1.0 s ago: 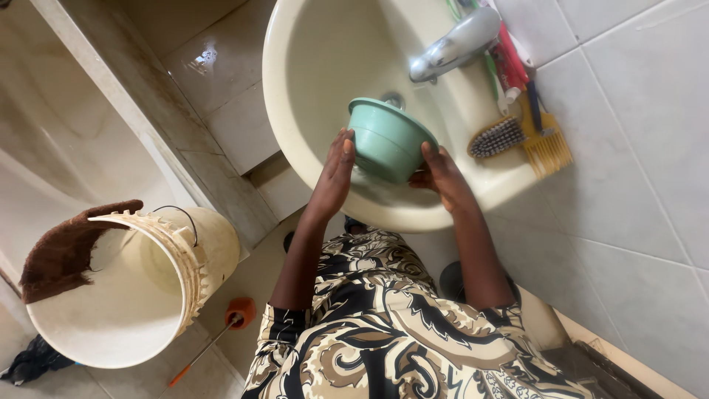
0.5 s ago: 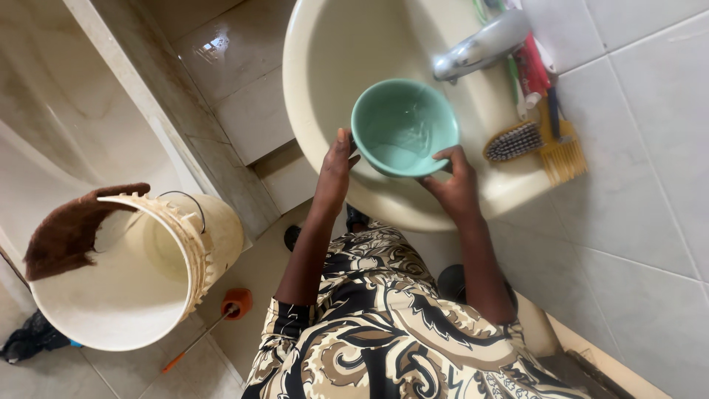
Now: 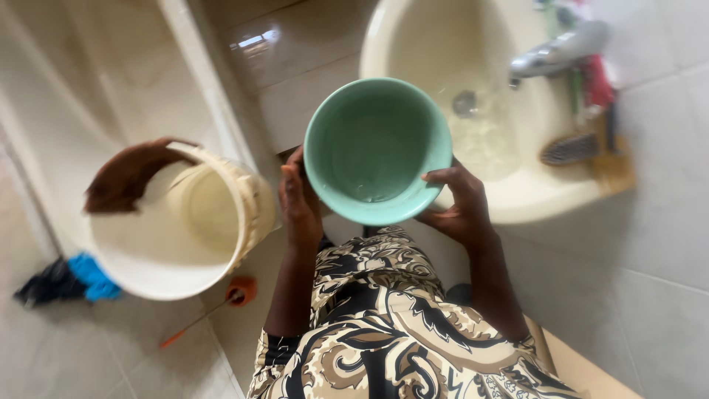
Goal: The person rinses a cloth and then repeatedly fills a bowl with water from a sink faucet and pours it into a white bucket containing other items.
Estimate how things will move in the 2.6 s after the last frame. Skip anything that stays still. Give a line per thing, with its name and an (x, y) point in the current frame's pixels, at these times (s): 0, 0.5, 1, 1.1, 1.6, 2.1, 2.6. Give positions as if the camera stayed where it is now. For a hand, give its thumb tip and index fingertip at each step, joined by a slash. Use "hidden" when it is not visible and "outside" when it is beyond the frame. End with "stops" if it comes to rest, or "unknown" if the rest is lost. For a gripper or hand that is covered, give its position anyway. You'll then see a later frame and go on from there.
mint green plastic bowl: (378, 151) (194, 238) (163, 240) (165, 233) (218, 197) (452, 160) (451, 167)
left hand: (283, 168)/(311, 138) (120, 283)/(150, 243) (70, 296)/(104, 256) (72, 287)/(104, 249) (141, 235)/(167, 201) (405, 166)/(401, 146) (407, 147)/(415, 157)
right hand: (407, 207)/(431, 178) (246, 242)/(228, 204) (213, 208)/(229, 207) (220, 205)/(236, 199) (279, 230)/(295, 171) (443, 202)/(518, 156) (456, 169)/(501, 136)

